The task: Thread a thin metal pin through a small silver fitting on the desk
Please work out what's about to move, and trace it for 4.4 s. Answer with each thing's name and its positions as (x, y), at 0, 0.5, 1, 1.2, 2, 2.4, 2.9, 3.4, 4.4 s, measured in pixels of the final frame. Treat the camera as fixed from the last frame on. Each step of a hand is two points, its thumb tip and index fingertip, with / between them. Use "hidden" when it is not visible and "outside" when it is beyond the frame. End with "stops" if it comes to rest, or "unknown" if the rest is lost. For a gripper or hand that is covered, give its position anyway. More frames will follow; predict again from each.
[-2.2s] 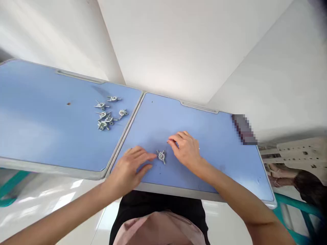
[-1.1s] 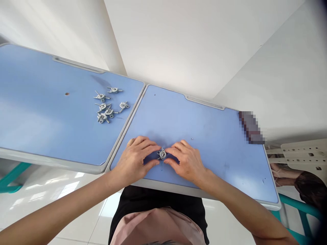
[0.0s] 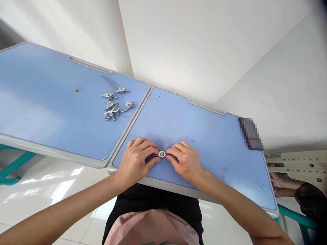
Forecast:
left hand: (146, 154)/(144, 153) (149, 154)/(147, 150) (147, 154)/(149, 152) (147, 154)/(149, 153) (145, 155)/(146, 151) (146, 153)/(147, 151) (146, 149)/(148, 147) (144, 141)/(148, 146) (140, 144)/(149, 146)
right hand: (153, 153)/(151, 153) (153, 151)/(150, 151) (152, 154)/(151, 156) (152, 154)/(151, 156) (151, 155)/(151, 157) (152, 154)/(151, 156) (152, 149)/(151, 152) (155, 145)/(156, 152) (154, 151)/(160, 151)

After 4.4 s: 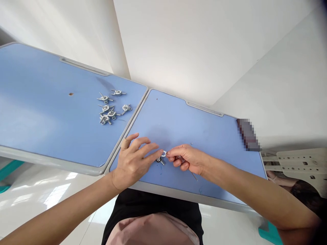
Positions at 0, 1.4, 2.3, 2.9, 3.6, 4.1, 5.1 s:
thin metal pin: (165, 153) (162, 157) (160, 155) (160, 156) (160, 157) (160, 157) (157, 156)
left hand: (138, 149)/(148, 150) (144, 162)/(146, 156) (142, 160)/(145, 154) (143, 160)/(144, 157) (141, 162)/(145, 156) (140, 159)/(141, 158) (140, 160)/(138, 158)
right hand: (152, 155)/(159, 156) (152, 162)/(154, 168) (151, 163)/(151, 164) (150, 161)/(151, 164) (150, 161)/(149, 164) (145, 162)/(147, 162) (147, 159)/(144, 159)

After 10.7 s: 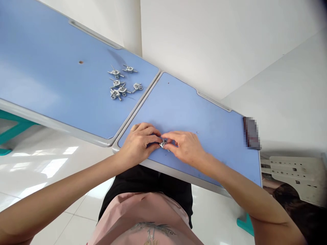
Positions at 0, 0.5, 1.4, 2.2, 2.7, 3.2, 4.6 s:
left hand: (146, 141)/(148, 142) (145, 137)/(147, 143) (146, 142)/(147, 141) (146, 143)/(148, 142) (145, 142)/(147, 146) (147, 144)/(149, 143) (147, 150)/(151, 132)
right hand: (151, 142)/(145, 137) (151, 142)/(152, 139) (151, 144)/(149, 134) (153, 145)/(150, 141) (154, 147)/(152, 149) (153, 147)/(152, 148) (153, 148)/(153, 146)

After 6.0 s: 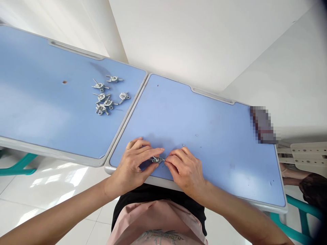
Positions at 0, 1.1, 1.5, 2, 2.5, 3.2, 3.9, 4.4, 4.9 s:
right hand: (153, 158)/(152, 162) (157, 160)/(156, 160) (170, 161)/(169, 162) (154, 158)/(153, 160) (155, 157)/(152, 159) (157, 156)/(152, 160) (155, 157)/(152, 161) stops

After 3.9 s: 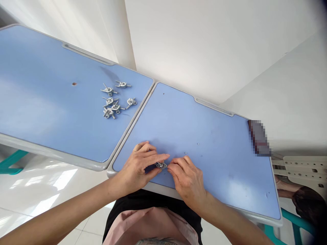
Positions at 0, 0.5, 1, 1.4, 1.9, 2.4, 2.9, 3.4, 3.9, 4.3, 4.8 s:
right hand: (157, 165)/(154, 168) (157, 166)/(154, 170) (157, 166)/(154, 170) (157, 165)/(154, 169) (158, 165)/(154, 168) (158, 164)/(153, 166) (156, 166)/(153, 169) (158, 165)/(153, 169) (156, 167)/(153, 169) (185, 161)/(182, 162) (174, 150)/(172, 152)

